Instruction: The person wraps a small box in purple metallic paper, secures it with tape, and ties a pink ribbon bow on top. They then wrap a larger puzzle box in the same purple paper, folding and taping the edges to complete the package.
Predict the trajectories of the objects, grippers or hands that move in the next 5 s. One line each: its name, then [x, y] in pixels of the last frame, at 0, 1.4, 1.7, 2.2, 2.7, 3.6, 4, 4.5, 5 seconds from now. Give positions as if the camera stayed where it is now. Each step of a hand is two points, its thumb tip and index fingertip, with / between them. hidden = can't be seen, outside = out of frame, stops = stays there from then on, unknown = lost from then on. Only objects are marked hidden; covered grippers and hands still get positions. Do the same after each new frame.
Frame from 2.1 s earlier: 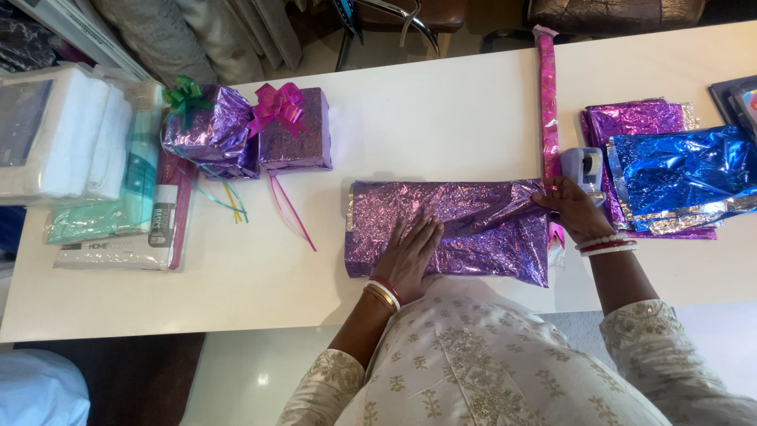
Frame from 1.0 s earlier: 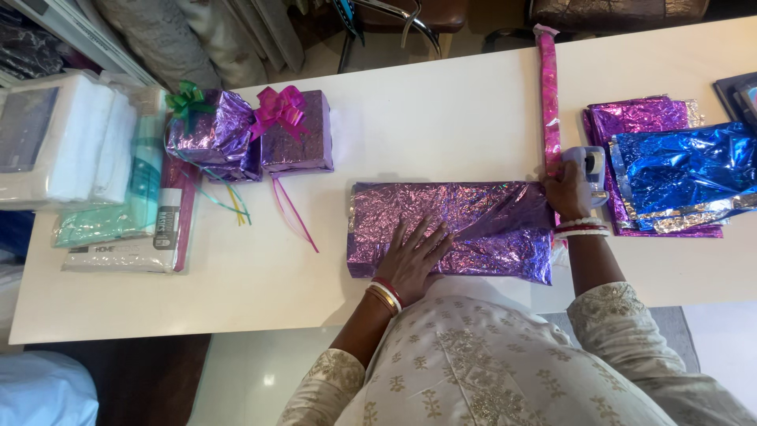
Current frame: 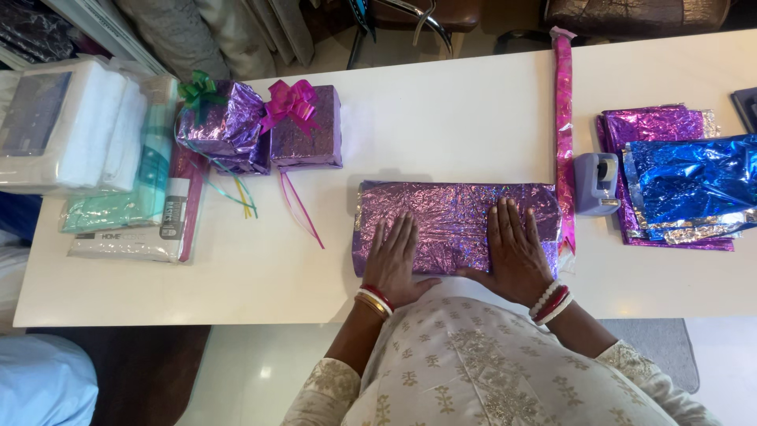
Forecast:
left hand: [444, 279]/[413, 218] [365, 182]/[363, 179] [432, 214]/[415, 189] [473, 282]/[457, 217] [469, 287]/[460, 219] stops
right hand: [459, 272]/[496, 206] [456, 280]/[497, 206] [457, 282]/[499, 208] [503, 234]/[538, 194] [557, 188]/[570, 185] [484, 282]/[501, 233] [613, 189]/[619, 197] [609, 195]/[607, 201] [618, 214]/[610, 215]

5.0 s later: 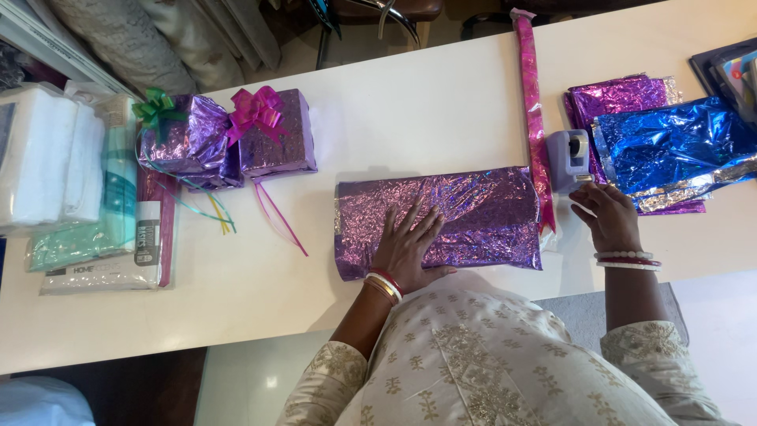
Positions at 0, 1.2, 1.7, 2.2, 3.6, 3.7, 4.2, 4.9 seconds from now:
left hand: [456, 273]/[440, 215] [453, 273]/[436, 213] [453, 269]/[435, 217] [451, 267]/[435, 219] [450, 262]/[435, 218] [449, 261]/[434, 218] [422, 260]/[409, 232] [416, 259]/[405, 232]
right hand: [593, 186]/[585, 188] [578, 206]/[575, 209] [472, 228]/[474, 216] [472, 229]/[488, 214] [469, 283]/[477, 224] [474, 283]/[478, 226] [590, 162]/[594, 166] [594, 179]/[587, 186]

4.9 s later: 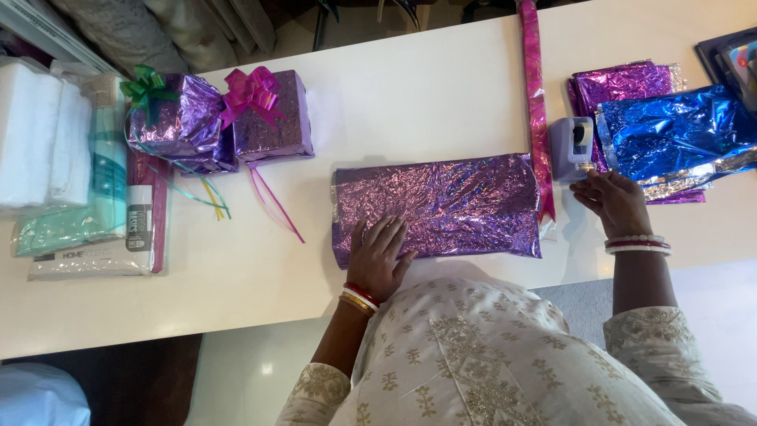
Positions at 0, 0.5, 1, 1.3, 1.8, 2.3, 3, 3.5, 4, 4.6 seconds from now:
left hand: [414, 251]/[403, 224] [413, 252]/[401, 224] [413, 253]/[402, 225] [415, 251]/[405, 222] [422, 252]/[416, 217] [430, 253]/[421, 223] [417, 258]/[399, 223] [401, 257]/[381, 224] stops
right hand: [595, 173]/[588, 179] [578, 181]/[580, 187] [535, 210]/[529, 206] [439, 222]/[439, 225] [426, 227]/[429, 208] [430, 224]/[442, 209] [530, 195]/[540, 200] [596, 155]/[599, 160] [594, 156]/[591, 163] [586, 175]/[581, 181]

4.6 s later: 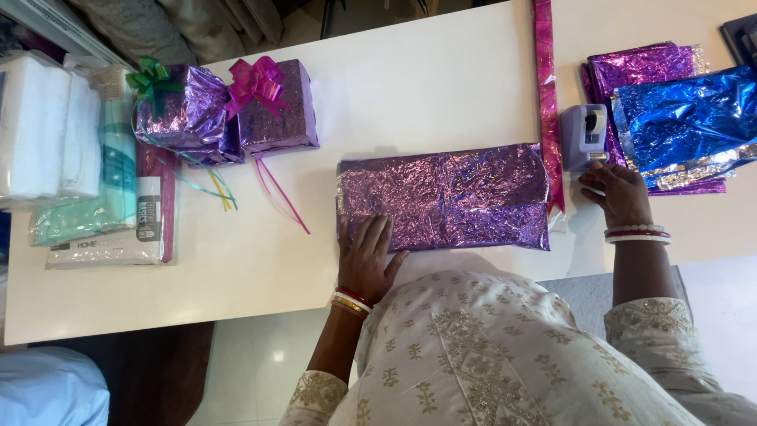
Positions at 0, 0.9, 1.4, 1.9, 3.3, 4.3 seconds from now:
box wrapped in purple metallic paper: [441, 199] [441, 200] [441, 201] [441, 201] [425, 203] [421, 143]
left hand: [405, 250]/[387, 217] [393, 240]/[378, 210] [385, 239]/[380, 208] [385, 241]/[387, 216] [398, 228]/[374, 230] [396, 170]/[340, 119]
right hand: [598, 164]/[592, 170] [440, 209]/[438, 206] [393, 220]/[394, 214] [392, 219]/[395, 196] [447, 198]/[446, 154] [440, 181]/[473, 92]

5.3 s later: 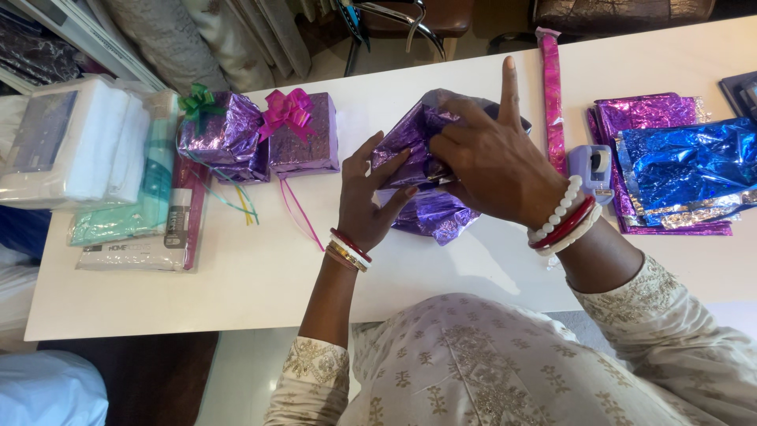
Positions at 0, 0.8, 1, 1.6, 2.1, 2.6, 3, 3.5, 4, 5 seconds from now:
left hand: [417, 191]/[406, 153] [435, 200]/[408, 140] [436, 202]/[398, 130] [437, 204]/[400, 132] [436, 200]/[410, 138] [437, 200]/[411, 138] [428, 186]/[417, 146] [428, 191]/[420, 147] [428, 189]/[423, 147] [429, 159]/[403, 123]
right hand: [437, 180]/[436, 153] [448, 185]/[445, 152] [436, 198]/[433, 140] [428, 177]/[422, 138] [430, 195]/[423, 166] [437, 193]/[427, 173] [442, 175]/[441, 136] [488, 192]/[522, 151] [475, 175]/[485, 154] [475, 150]/[494, 127]

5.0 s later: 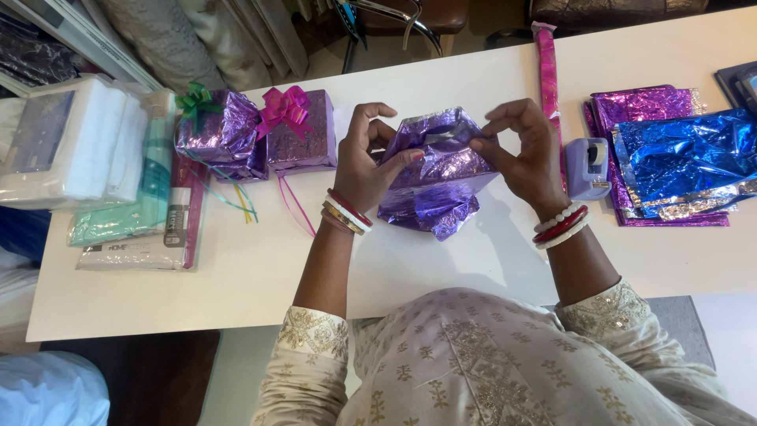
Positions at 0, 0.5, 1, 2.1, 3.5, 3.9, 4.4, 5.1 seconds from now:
left hand: [424, 153]/[397, 118] [422, 155]/[409, 146] [402, 152]/[405, 154] [398, 146]/[398, 148] [397, 141]/[396, 140] [398, 141]/[395, 144] [389, 150]/[392, 152] [401, 170]/[395, 152]
right hand: [470, 144]/[488, 121] [469, 145]/[473, 136] [475, 144]/[469, 144] [463, 139]/[461, 133] [457, 148]/[467, 138] [460, 142]/[466, 133] [463, 147]/[465, 144] [454, 174]/[458, 148]

